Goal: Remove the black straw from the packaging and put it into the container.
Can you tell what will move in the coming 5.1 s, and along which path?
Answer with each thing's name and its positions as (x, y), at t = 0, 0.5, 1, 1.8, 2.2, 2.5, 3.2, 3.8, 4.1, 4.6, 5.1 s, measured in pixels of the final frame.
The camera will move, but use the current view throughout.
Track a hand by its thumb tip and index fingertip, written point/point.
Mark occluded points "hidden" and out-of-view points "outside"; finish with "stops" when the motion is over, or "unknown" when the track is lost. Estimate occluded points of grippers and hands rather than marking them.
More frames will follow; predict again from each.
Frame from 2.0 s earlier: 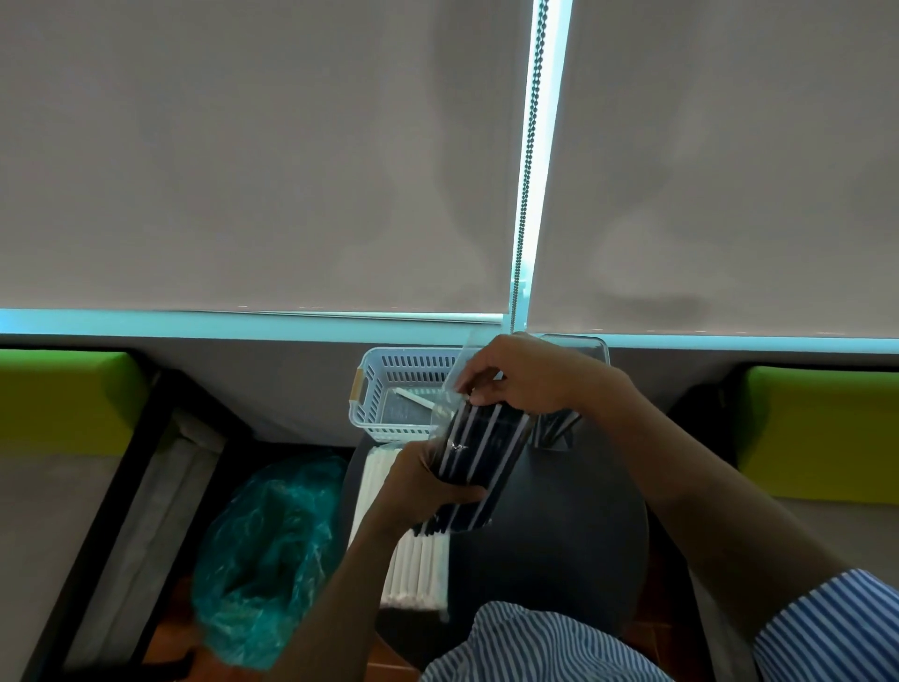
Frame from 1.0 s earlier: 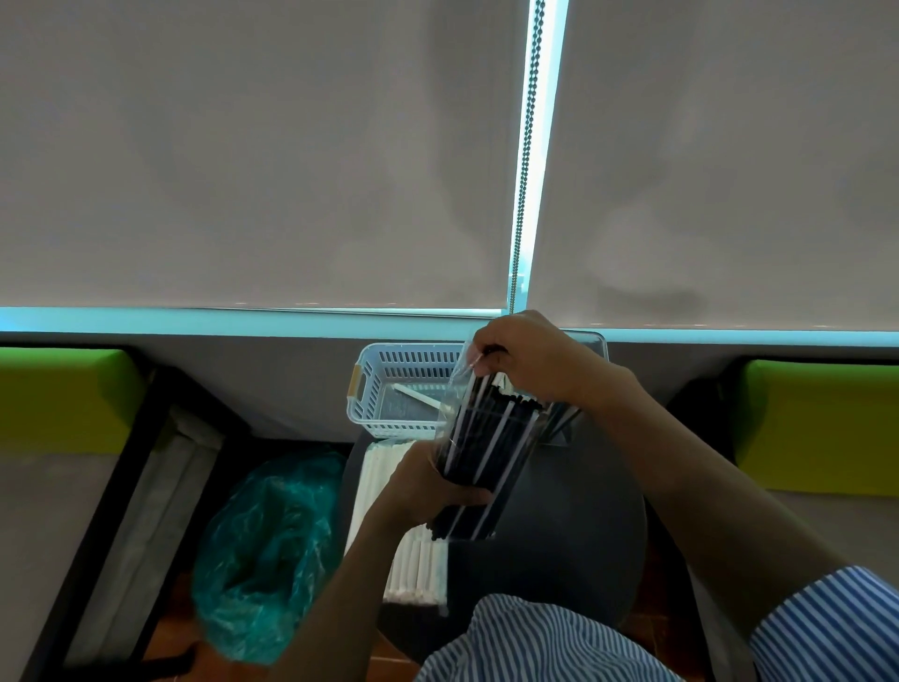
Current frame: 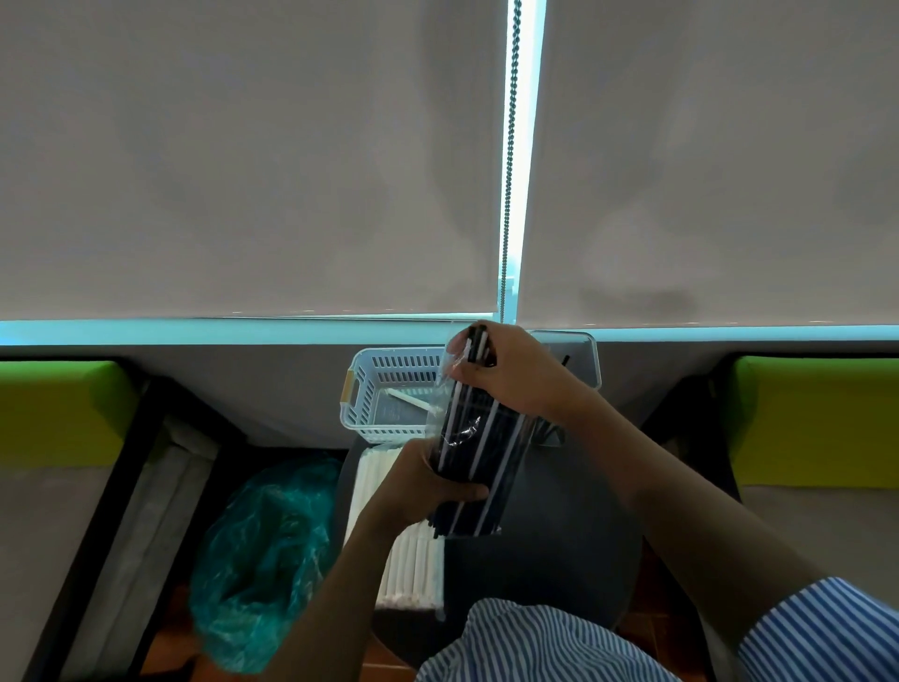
clear plastic pack of black straws: (478, 453) (477, 454) (477, 457) (460, 472) (462, 470) (460, 465) (461, 462) (459, 453) (460, 451) (465, 450) (468, 452)
first bunch of black straws: (461, 408) (469, 379) (478, 359) (555, 264) (603, 257) (586, 315) (583, 350) (567, 361) hidden hidden hidden
left hand: (481, 493)/(477, 459) (483, 494)/(480, 461) (486, 496)/(481, 462) (472, 515)/(466, 483) (474, 511)/(468, 481) (472, 504)/(466, 474) (470, 503)/(464, 471) (468, 495)/(463, 464) (472, 490)/(466, 459) (476, 492)/(472, 461) (477, 496)/(471, 466)
right hand: (446, 370)/(452, 355) (468, 324)/(467, 324) (479, 320)/(472, 325) (553, 228)/(555, 224) (597, 231)/(599, 226) (584, 285)/(586, 282) (581, 317)/(579, 318) (562, 331)/(562, 328) (560, 336)/(565, 321) (488, 372)/(478, 372) (481, 378)/(457, 383)

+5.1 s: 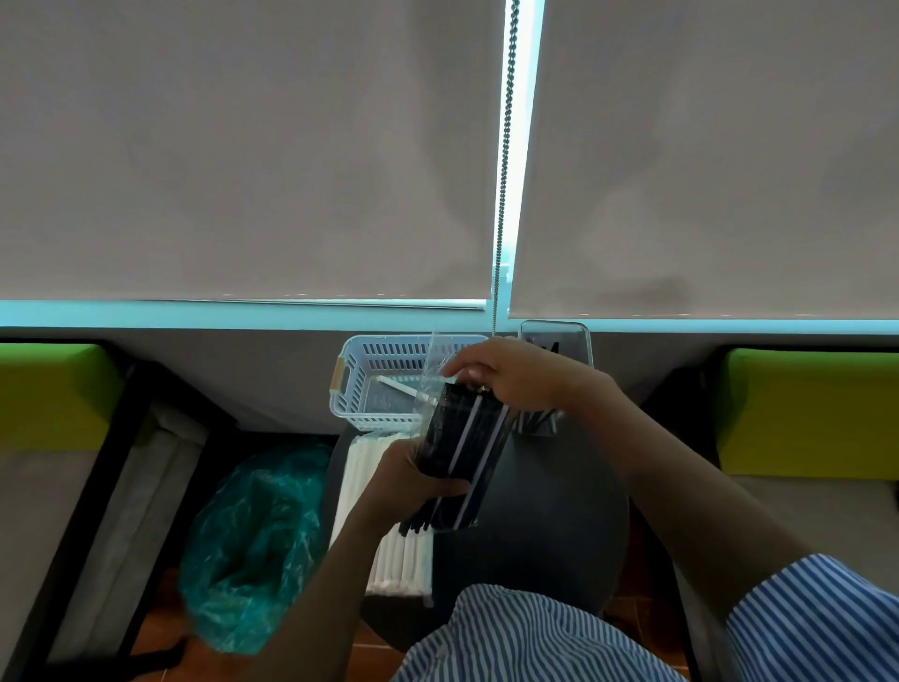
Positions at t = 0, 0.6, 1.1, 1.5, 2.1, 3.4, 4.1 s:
second bunch of black straws: hidden (449, 440) (457, 420) (460, 412) (468, 388) (476, 371) (546, 255)
right hand: (473, 369)/(447, 374) (464, 383)/(454, 370) (487, 355)/(467, 358) (462, 359)/(465, 338) (477, 329)/(470, 331) (470, 342)/(462, 343) (550, 227)/(540, 224)

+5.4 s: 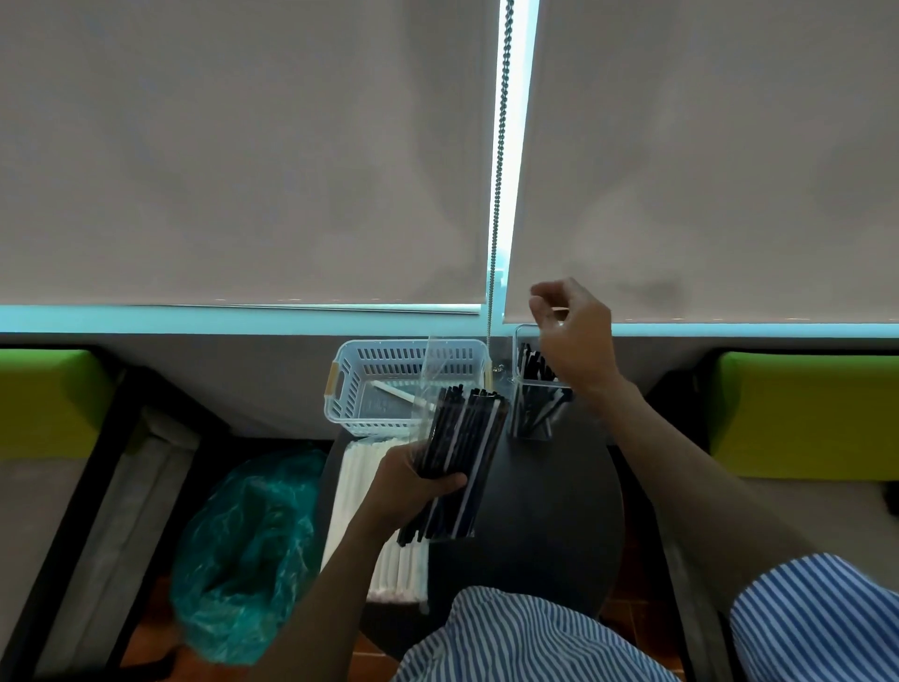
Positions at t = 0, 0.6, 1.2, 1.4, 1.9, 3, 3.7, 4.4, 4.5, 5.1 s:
clear plastic pack of black straws: (454, 451) (459, 458) (464, 461) (466, 462) (467, 456) (473, 451) (475, 453) (453, 467) (452, 463) (451, 457)
third bunch of black straws: hidden hidden (453, 458) (457, 449) (465, 426) (475, 402) (481, 395) (564, 255) (586, 233) (570, 329)
left hand: (463, 480)/(462, 453) (466, 489)/(461, 461) (468, 493)/(464, 463) (468, 495)/(466, 464) (468, 488)/(467, 459) (478, 481)/(477, 450) (483, 490)/(480, 457) (458, 496)/(455, 474) (457, 492)/(454, 471) (457, 486)/(452, 463)
right hand: (534, 301)/(533, 291) (477, 396)/(460, 395) (468, 411)/(464, 400) (471, 401)/(468, 395) (472, 375)/(470, 356) (465, 375)/(478, 357) (479, 364)/(477, 372) (579, 216)/(582, 208) (597, 199)/(601, 190) (573, 290)/(571, 288)

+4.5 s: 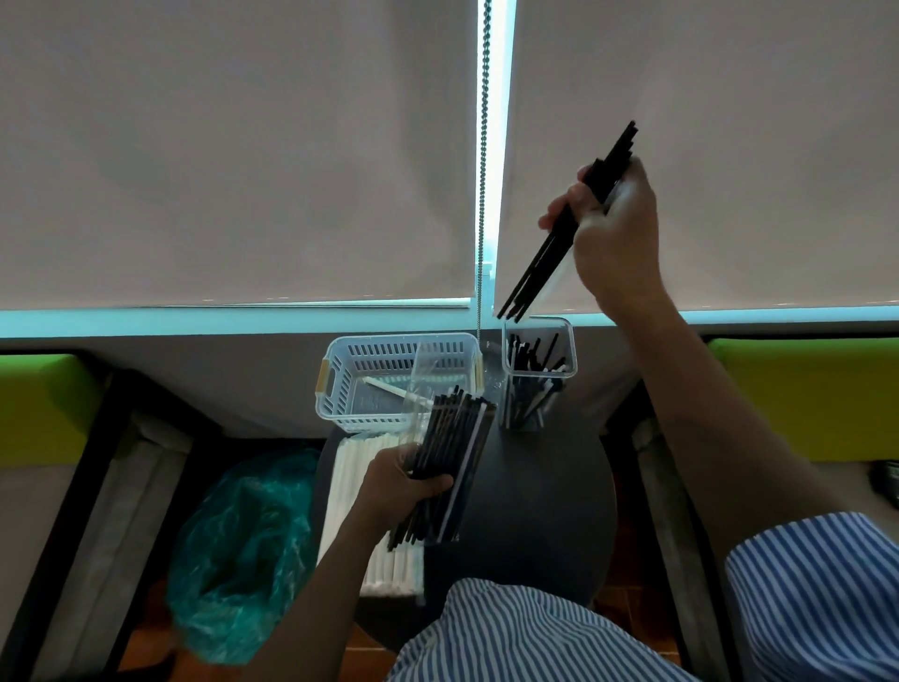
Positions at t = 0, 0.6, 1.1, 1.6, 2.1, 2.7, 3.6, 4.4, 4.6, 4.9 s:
clear plastic pack of black straws: (444, 456) (443, 449) (445, 445) (453, 447) (450, 455) (458, 459) (459, 457) stops
third bunch of black straws: (569, 222) (557, 319) hidden hidden hidden hidden hidden hidden hidden hidden
fourth bunch of black straws: hidden hidden hidden hidden hidden (453, 438) (455, 422) (461, 396) (462, 392) (464, 387)
left hand: (449, 484)/(446, 463) (449, 478)/(444, 456) (450, 475)/(449, 452) (457, 475)/(458, 452) (457, 484)/(455, 457) (456, 496)/(455, 469) (460, 489)/(459, 466) (465, 486)/(463, 465) stops
right hand: (579, 188)/(583, 179) (559, 280)/(558, 278) (539, 324)/(546, 307) (475, 354)/(464, 356) (472, 402)/(449, 392) (466, 382)/(459, 381) (458, 372)/(449, 386) (469, 343)/(470, 349) (477, 336)/(475, 344) (476, 333)/(474, 334)

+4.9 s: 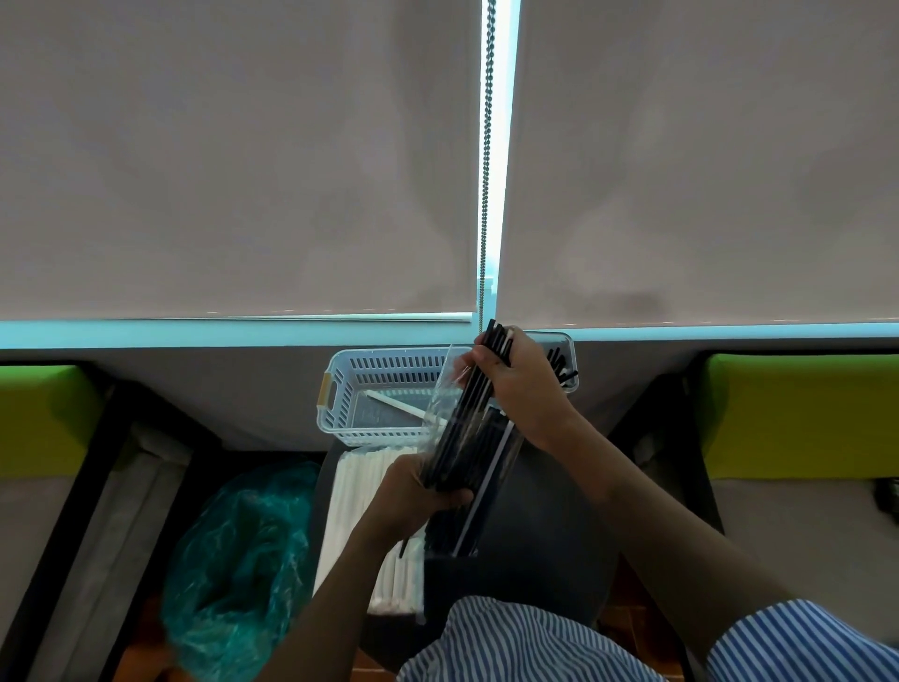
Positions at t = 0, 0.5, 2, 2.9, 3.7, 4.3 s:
clear plastic pack of black straws: (464, 467) (462, 459) (450, 464) (437, 463) (436, 460) (438, 448)
fourth bunch of black straws: (466, 402) (467, 391) (512, 301) (595, 236) (547, 325) (521, 374)
left hand: (467, 497)/(467, 476) (468, 486)/(468, 461) (454, 487)/(455, 464) (446, 487)/(441, 466) (444, 484)/(441, 463) (444, 476)/(442, 454)
right hand: (478, 349)/(477, 350) (469, 357)/(473, 349) (522, 267)/(522, 256) (608, 200)/(610, 188) (546, 300)/(550, 296) (524, 354)/(528, 338)

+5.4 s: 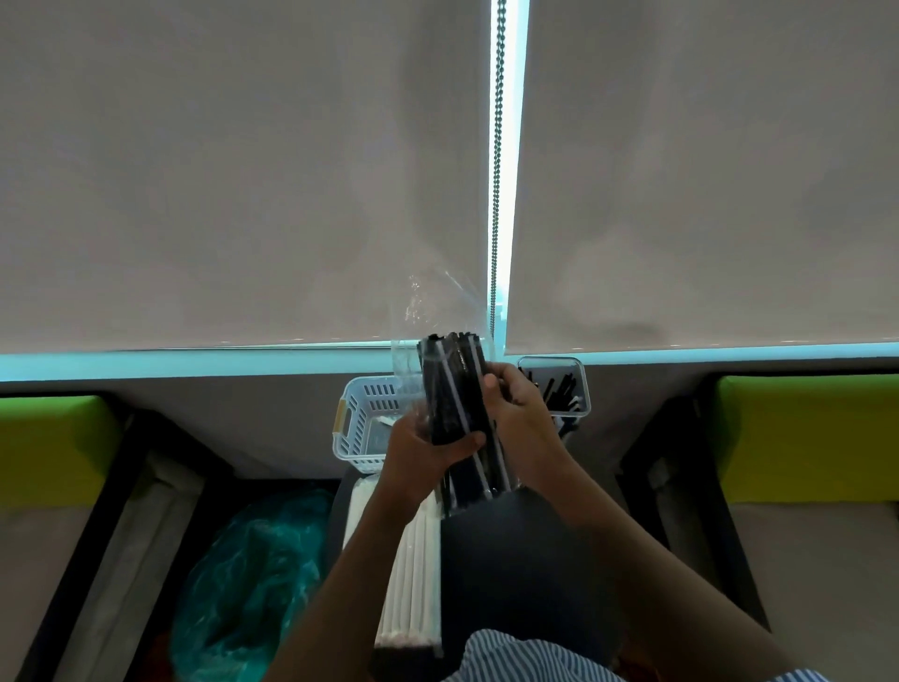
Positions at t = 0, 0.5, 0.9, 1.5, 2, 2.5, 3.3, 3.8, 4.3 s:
clear plastic pack of black straws: (458, 411) (457, 423) (458, 419) (478, 427) (474, 427) (481, 434) (466, 440) (456, 426) (457, 425)
fifth bunch of black straws: hidden hidden (437, 410) (466, 383) (465, 375) (472, 379) (552, 251) (570, 323) (558, 360)
left hand: (479, 439)/(464, 410) (466, 453)/(459, 428) (462, 435)/(457, 418) (475, 446)/(469, 431) (479, 444)/(478, 428) (484, 453)/(483, 440) (473, 454)/(471, 447) (462, 442)/(458, 431) (464, 441)/(459, 430)
right hand: (485, 377)/(470, 378) (470, 320)/(453, 329) (451, 365)/(436, 345) (482, 327)/(475, 326) (460, 332)/(468, 345) (462, 344)/(461, 340) (557, 194)/(550, 199) (572, 280)/(566, 280) (559, 339)/(555, 341)

